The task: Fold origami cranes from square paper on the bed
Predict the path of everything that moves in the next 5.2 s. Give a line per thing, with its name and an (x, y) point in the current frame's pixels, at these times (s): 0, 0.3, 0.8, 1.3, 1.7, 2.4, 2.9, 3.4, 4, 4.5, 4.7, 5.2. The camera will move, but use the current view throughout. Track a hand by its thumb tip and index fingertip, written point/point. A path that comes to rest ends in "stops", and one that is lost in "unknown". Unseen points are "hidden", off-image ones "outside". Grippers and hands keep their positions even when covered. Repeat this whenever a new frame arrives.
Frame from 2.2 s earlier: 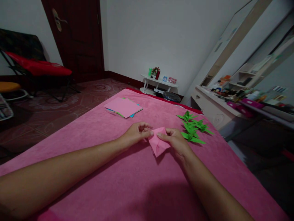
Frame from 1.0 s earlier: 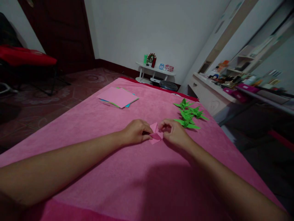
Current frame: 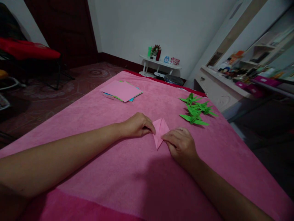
pink folded origami paper: (159, 133) (159, 133) (160, 133) (160, 133) (160, 132) (164, 110) (165, 116) (165, 118) (163, 119) (166, 119) (165, 117) (161, 118)
left hand: (151, 131)/(156, 135) (149, 132)/(155, 138) (146, 132)/(154, 138) (148, 132)/(158, 133) (150, 131)/(155, 133) (157, 110)/(155, 112) (168, 108)/(165, 111) (166, 111)/(163, 115) (165, 111)/(163, 117) (168, 117)/(165, 116) (164, 113)/(163, 114) (164, 113)/(161, 115)
right hand: (168, 139)/(162, 139) (168, 141)/(161, 141) (169, 141)/(162, 140) (166, 140)/(161, 139) (165, 139)/(161, 139) (170, 109)/(171, 115) (171, 110)/(168, 113) (172, 111)/(174, 120) (170, 112)/(173, 123) (171, 112)/(173, 118) (173, 111)/(175, 118) (181, 106)/(173, 114)

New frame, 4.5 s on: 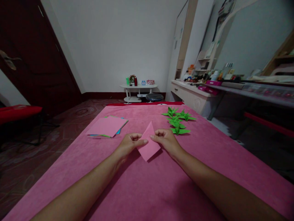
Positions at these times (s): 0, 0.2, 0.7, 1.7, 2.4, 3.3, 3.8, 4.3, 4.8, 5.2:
pink folded origami paper: (149, 144) (148, 141) (145, 144) (147, 148) (145, 132) (154, 145) stops
left hand: (148, 141)/(148, 140) (146, 139)/(146, 139) (145, 139)/(144, 140) (141, 130)/(148, 139) (145, 137)/(139, 140) (147, 144)/(149, 138) (148, 148)/(152, 147) (149, 148)/(148, 148) stops
right hand: (150, 136)/(155, 140) (152, 135)/(157, 139) (157, 127)/(154, 135) (155, 142)/(151, 133) (151, 134)/(151, 130) (158, 147)/(154, 139) (157, 147)/(153, 146) (156, 149)/(155, 149) stops

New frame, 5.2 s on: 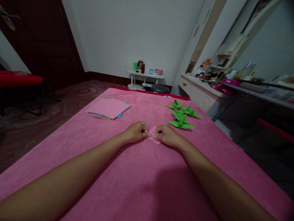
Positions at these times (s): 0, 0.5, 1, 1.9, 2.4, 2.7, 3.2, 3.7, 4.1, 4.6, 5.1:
left hand: (150, 135)/(146, 137) (150, 135)/(147, 136) (149, 137)/(146, 137) (148, 136)/(145, 137) (146, 135)/(143, 136) (146, 136)/(142, 136) (145, 136)/(141, 136) (140, 134)/(140, 131) (141, 134)/(144, 132) (141, 134)/(144, 136) unknown
right hand: (155, 137)/(158, 139) (155, 137)/(159, 139) (153, 139)/(159, 139) (158, 137)/(160, 138) (158, 138)/(160, 139) (160, 137)/(162, 139) (162, 137)/(164, 138) (165, 137)/(168, 137) (168, 137)/(166, 133) (169, 137)/(162, 135) (166, 137)/(164, 137)

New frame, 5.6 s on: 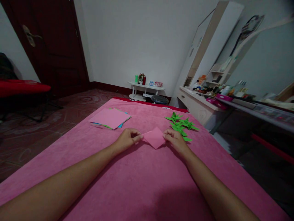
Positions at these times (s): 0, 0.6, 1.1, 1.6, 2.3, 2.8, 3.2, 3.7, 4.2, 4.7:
pink folded origami paper: (154, 138) (148, 135) (146, 144) (147, 145) (146, 158) (149, 151) (152, 144) (151, 143) (152, 138) (145, 134)
left hand: (144, 137)/(141, 142) (143, 133)/(143, 131) (145, 136)/(145, 133) (148, 137)/(148, 136) (148, 138)/(145, 140) (143, 129)/(145, 138) (147, 140)/(148, 134) (148, 141)/(148, 142) (142, 132)/(145, 129) (149, 138)/(147, 136)
right hand: (163, 136)/(164, 140) (156, 135)/(158, 139) (149, 146)/(151, 145) (151, 141)/(152, 146) (148, 148)/(148, 149) (151, 143)/(152, 145) (154, 139)/(156, 142) (154, 140)/(154, 138) (162, 140)/(155, 140) (158, 135)/(157, 131)

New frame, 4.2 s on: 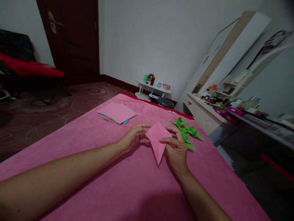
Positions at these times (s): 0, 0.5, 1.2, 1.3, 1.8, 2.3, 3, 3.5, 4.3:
pink folded origami paper: (158, 139) (151, 133) (152, 133) (152, 133) (151, 137) (153, 137) (153, 135) (150, 132) (155, 142)
left hand: (149, 131)/(152, 129) (155, 138)/(152, 136) (155, 139)/(154, 141) (154, 138)/(154, 139) (148, 130)/(148, 135) (151, 135)/(145, 138) (147, 130)/(144, 135) (153, 135)/(150, 137) (153, 144)/(151, 146)
right hand: (167, 142)/(161, 141) (164, 137)/(163, 133) (158, 140)/(157, 147) (157, 141)/(156, 148) (158, 141)/(158, 149) (161, 141)/(163, 148) (166, 139)/(167, 145) (159, 138)/(157, 143) (159, 140)/(158, 143)

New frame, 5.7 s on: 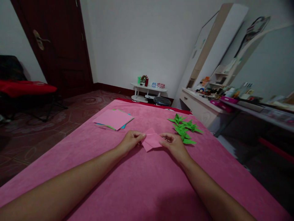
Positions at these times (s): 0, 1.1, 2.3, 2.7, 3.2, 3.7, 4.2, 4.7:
pink folded origami paper: (152, 141) (153, 140) (146, 151) (146, 151) (149, 149) (148, 163) stops
left hand: (147, 135)/(146, 143) (144, 135)/(148, 138) (137, 152)/(143, 153) (140, 157)/(144, 153) (137, 153)/(142, 151) (135, 167)/(139, 167) (140, 178)/(144, 165) (141, 168)/(143, 166)
right hand: (159, 141)/(159, 138) (167, 141)/(161, 142) (155, 157)/(153, 153) (155, 158)/(152, 152) (155, 146)/(154, 142) (158, 156)/(156, 154) (159, 168)/(153, 162) (157, 171)/(154, 164)

